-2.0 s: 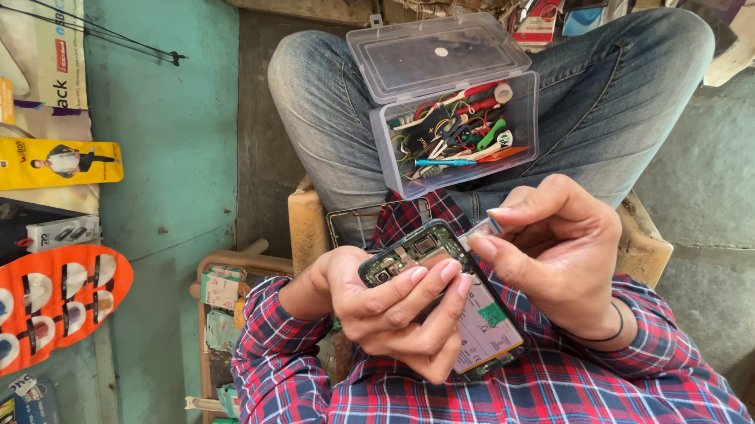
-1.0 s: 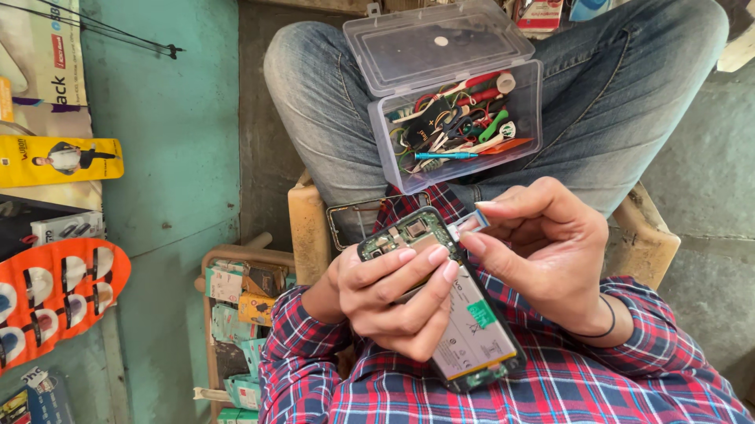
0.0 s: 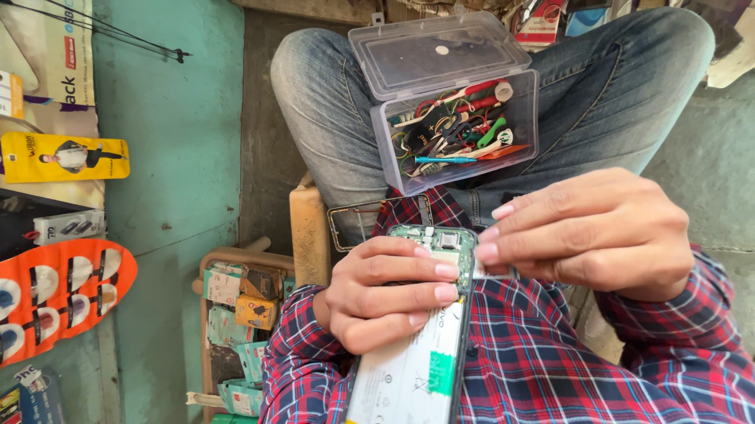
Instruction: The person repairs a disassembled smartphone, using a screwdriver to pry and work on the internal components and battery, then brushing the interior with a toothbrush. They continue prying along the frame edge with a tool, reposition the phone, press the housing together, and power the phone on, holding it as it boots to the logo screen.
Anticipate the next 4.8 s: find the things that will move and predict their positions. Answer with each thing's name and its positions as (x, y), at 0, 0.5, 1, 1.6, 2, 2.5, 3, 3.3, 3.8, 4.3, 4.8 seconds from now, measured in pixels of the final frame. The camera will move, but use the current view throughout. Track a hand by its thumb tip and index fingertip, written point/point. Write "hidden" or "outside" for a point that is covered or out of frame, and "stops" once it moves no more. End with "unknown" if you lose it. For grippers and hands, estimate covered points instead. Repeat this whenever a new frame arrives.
smartphone with back cover removed: (413, 332) (368, 291) (374, 239) (370, 254) (358, 289) (358, 301) (356, 285) (365, 249) (424, 199) (441, 215) (443, 214)
small SIM card tray: (490, 270) (487, 259) (488, 244) (502, 248) (508, 268) (509, 274) (507, 272) (499, 276) (478, 304) (464, 294) (460, 306)
left hand: (437, 306)/(408, 311) (425, 286)/(395, 256) (442, 251)/(397, 228) (430, 259)/(385, 231) (354, 283)/(375, 252) (358, 291)/(379, 261) (361, 289)/(375, 255) (404, 272)/(388, 234) (425, 246)/(430, 155) (424, 251)/(458, 160) (431, 253)/(462, 165)
right hand: (516, 268)/(545, 259) (499, 260)/(511, 241) (496, 247)/(510, 228) (511, 252)/(530, 226) (511, 274)/(541, 250) (509, 285)/(543, 261) (513, 286)/(542, 262) (528, 301)/(532, 273) (516, 322)/(521, 303) (515, 310)/(521, 294) (508, 323)/(511, 304)

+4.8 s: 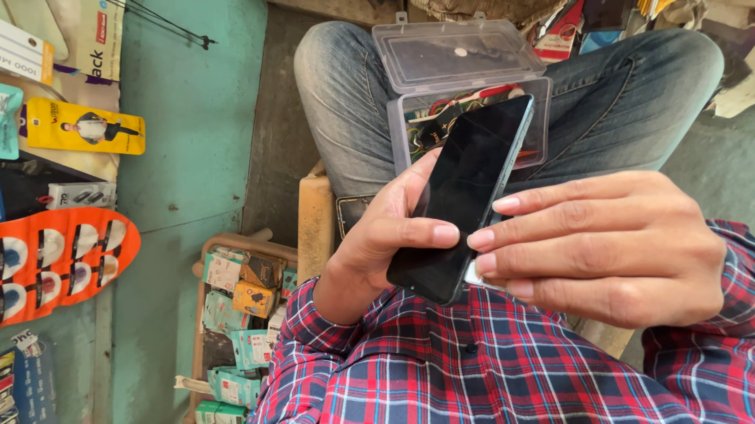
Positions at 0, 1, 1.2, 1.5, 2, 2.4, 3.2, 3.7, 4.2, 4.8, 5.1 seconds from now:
smartphone with back cover removed: (460, 198) (457, 202) (457, 204) (458, 205) (467, 210) (463, 201) (455, 191) (448, 201) (455, 194) (424, 213) (423, 216)
left hand: (448, 232)/(480, 154) (453, 233)/(476, 161) (452, 234)/(475, 160) (456, 236)/(477, 158) (464, 242)/(486, 146) (460, 236)/(478, 152) (450, 219)/(478, 151) (423, 164)/(490, 201) (356, 196)/(407, 174) (422, 190)/(403, 176) (421, 195)/(401, 180)
right hand: (524, 294)/(529, 273) (506, 293)/(519, 272) (505, 293)/(520, 274) (512, 303)/(515, 278) (504, 287)/(518, 275) (493, 273)/(499, 270) (491, 253)/(481, 250) (483, 191)/(477, 165) (498, 182)/(502, 167) (469, 218)/(486, 159) (472, 222)/(482, 179)

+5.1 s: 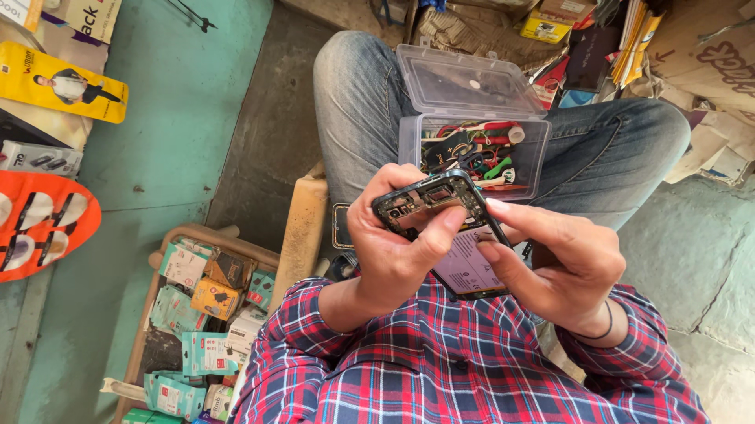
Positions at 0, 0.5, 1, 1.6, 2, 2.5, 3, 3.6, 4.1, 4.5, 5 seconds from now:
smartphone with back cover removed: (448, 233) (443, 241) (446, 241) (452, 237) (449, 237) (457, 232) (457, 223) (452, 202) (452, 196) (463, 190) (397, 228)
left hand: (454, 213)/(436, 196) (453, 224)/(434, 205) (455, 224)/(435, 210) (446, 209)/(437, 202) (419, 202)/(435, 202) (462, 205)/(450, 200) (456, 187)/(452, 185) (449, 164)/(443, 167) (420, 151)/(448, 152) (422, 158)/(442, 128) (343, 149)/(375, 177)
right hand: (490, 245)/(509, 205) (482, 250)/(498, 214) (482, 246)/(492, 207) (487, 239)/(497, 188) (489, 236)/(500, 189) (490, 233)/(510, 187) (488, 229)/(508, 188) (447, 235)/(482, 168) (431, 243)/(473, 146) (443, 236)/(474, 135) (401, 258)/(387, 177)

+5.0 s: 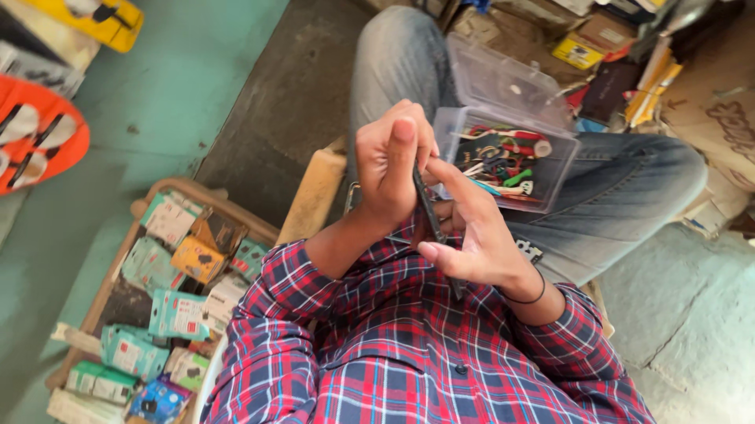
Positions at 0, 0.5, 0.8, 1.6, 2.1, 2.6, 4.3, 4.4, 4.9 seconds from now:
smartphone with back cover removed: (431, 218) (398, 212) (396, 216) (393, 222) stops
left hand: (405, 121)/(420, 161) (361, 111)/(381, 156) (370, 116)/(379, 160) (398, 124)/(390, 152) (399, 122)/(397, 148) (398, 125)/(391, 155) (394, 124)/(384, 157) stops
right hand: (426, 250)/(423, 164) (396, 242)/(400, 156) (411, 240)/(407, 180) (423, 227)/(417, 218) (422, 226)/(418, 218) (421, 231)/(417, 223) stops

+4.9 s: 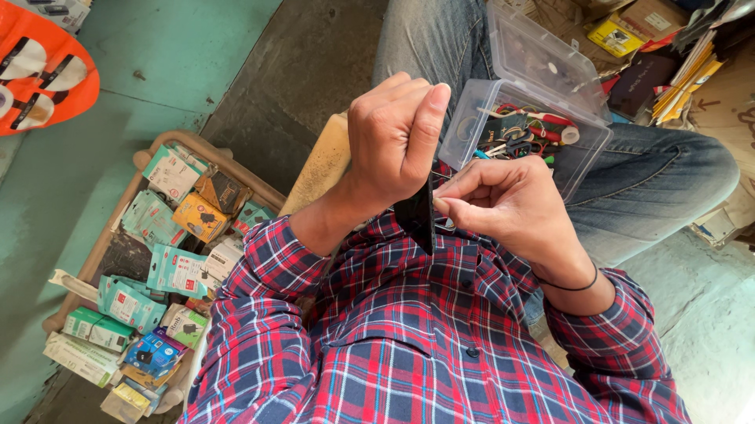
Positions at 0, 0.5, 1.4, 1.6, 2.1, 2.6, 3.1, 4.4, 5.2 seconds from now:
smartphone with back cover removed: (418, 198) (418, 198) (441, 184) (449, 177) (463, 150) (470, 152) (471, 154) (471, 153) (479, 155)
left hand: (438, 89)/(420, 125) (439, 87)/(417, 126) (482, 59)/(459, 97) (490, 52)/(472, 89) (495, 27)/(465, 52) (469, 162)/(466, 67) (486, 166)/(484, 81) (447, 226)/(485, 66) (513, 152)/(502, 68)
right hand: (445, 206)/(442, 199) (444, 206)/(440, 201) (483, 179)/(453, 137) (480, 167)/(456, 132) (507, 141)/(449, 130) (517, 146)/(451, 128) (512, 148)/(452, 141) (511, 149)/(455, 136) (517, 146)/(469, 148)

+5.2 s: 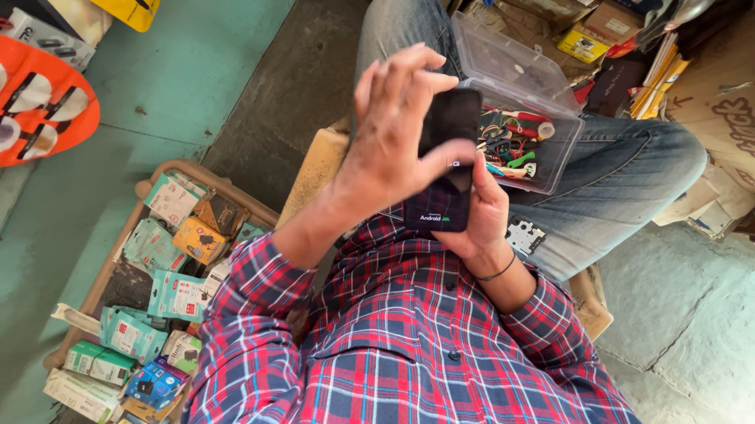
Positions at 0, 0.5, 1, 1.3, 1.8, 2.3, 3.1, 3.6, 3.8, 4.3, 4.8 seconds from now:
smartphone with back cover removed: (444, 160) (441, 162) (439, 171) (443, 173) (450, 166) (454, 160) (463, 158) (458, 157) (457, 156) (491, 150) (550, 156)
left hand: (470, 154)/(448, 81) (473, 150)/(443, 86) (434, 107)/(444, 101) (412, 119)/(449, 107) (466, 183)/(458, 82) (475, 194)/(462, 80) (478, 217)/(463, 78) (435, 229)/(482, 96) (423, 222)/(486, 96) (423, 122)/(423, 15) outside
right hand: (480, 151)/(436, 155) (483, 155)/(428, 147) (486, 159)/(417, 148) (489, 161)/(417, 150) (490, 157)/(443, 141) (491, 157)/(447, 137) (493, 153)/(453, 128) (493, 155)/(451, 127) (495, 154)/(450, 128) (542, 149)/(473, 123) (610, 160)/(529, 124)

